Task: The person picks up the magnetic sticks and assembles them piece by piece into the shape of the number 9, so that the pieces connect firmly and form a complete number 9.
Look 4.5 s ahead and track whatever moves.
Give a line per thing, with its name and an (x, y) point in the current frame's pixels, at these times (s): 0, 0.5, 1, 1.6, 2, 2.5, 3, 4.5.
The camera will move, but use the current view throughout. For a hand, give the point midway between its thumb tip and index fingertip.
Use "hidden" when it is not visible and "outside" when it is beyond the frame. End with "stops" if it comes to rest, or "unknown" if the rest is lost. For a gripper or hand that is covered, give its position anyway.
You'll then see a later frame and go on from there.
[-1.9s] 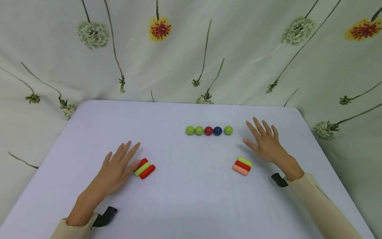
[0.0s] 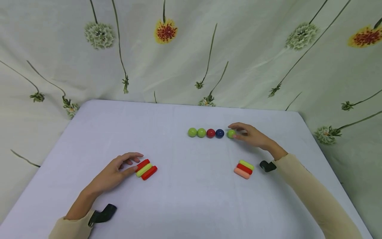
green magnetic ball: (231, 133) (231, 134) (236, 134) (235, 138) (230, 147) (225, 157) (223, 159) (222, 159)
red magnetic stick: (143, 165) (143, 165) (143, 164) (144, 163) (143, 164) (143, 164) (143, 164) (163, 155)
left hand: (133, 162) (133, 164) (133, 164) (133, 164) (133, 165) (133, 164) (133, 165) (153, 156)
right hand: (223, 132) (222, 134) (227, 133) (225, 138) (219, 149) (214, 159) stops

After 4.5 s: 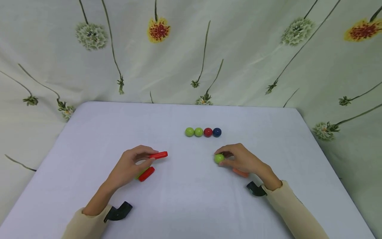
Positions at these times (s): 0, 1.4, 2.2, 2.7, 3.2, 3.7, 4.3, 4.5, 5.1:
red magnetic stick: (159, 155) (207, 159) stops
left hand: (149, 157) (197, 158) (196, 158) (197, 158) (197, 158) (196, 158) (196, 159) (196, 158) (194, 154)

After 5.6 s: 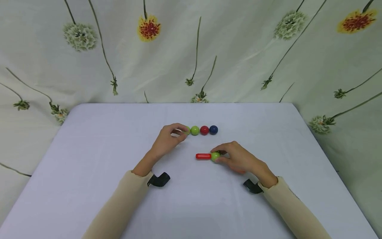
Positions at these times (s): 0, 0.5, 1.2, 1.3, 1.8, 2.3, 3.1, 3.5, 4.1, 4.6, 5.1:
green magnetic ball: (187, 131) (187, 131) (186, 130) (186, 131) (184, 132) (180, 139) (185, 150) (188, 153) (190, 155) stops
left hand: (180, 133) (176, 127) (178, 130) (178, 130) (178, 131) (175, 138) (180, 150) (183, 153) stops

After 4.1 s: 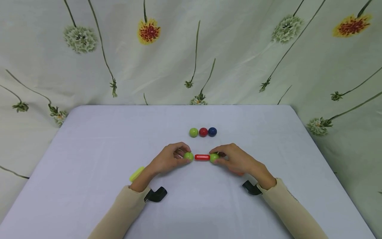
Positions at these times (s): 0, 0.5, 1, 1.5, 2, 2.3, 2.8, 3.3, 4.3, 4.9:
yellow-green magnetic stick: (137, 174) (137, 174) (137, 174) (137, 174) (137, 174) (137, 174) (137, 174) (137, 174) (139, 165) (143, 155)
left hand: (183, 157) (184, 157) (184, 157) (184, 157) (169, 154) (156, 156) (136, 165) (137, 169) (137, 160) (140, 150)

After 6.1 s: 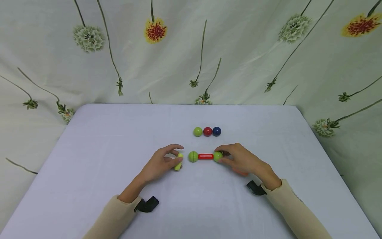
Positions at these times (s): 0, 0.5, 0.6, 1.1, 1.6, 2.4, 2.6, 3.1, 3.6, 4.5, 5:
yellow-green magnetic stick: (179, 161) (185, 168) (186, 169) (191, 168) stops
left hand: (176, 154) (182, 158) (183, 158) (188, 158) (188, 158) stops
right hand: (210, 157) (210, 156) (210, 156) (209, 156) (209, 156) (209, 154) (209, 151) (212, 134) (210, 130) stops

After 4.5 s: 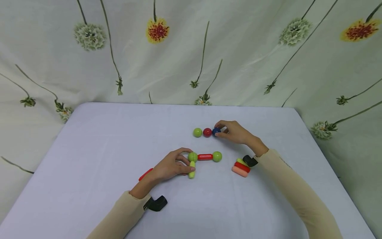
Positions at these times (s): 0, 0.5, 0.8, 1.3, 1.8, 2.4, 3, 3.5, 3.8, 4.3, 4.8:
dark blue magnetic ball: (217, 132) (217, 133) (221, 132) (224, 130) (222, 145) (211, 169) (202, 178) (198, 185) (197, 184) stops
right hand: (208, 132) (209, 133) (211, 132) (214, 132) (211, 147) (198, 172) (190, 181) (187, 186) stops

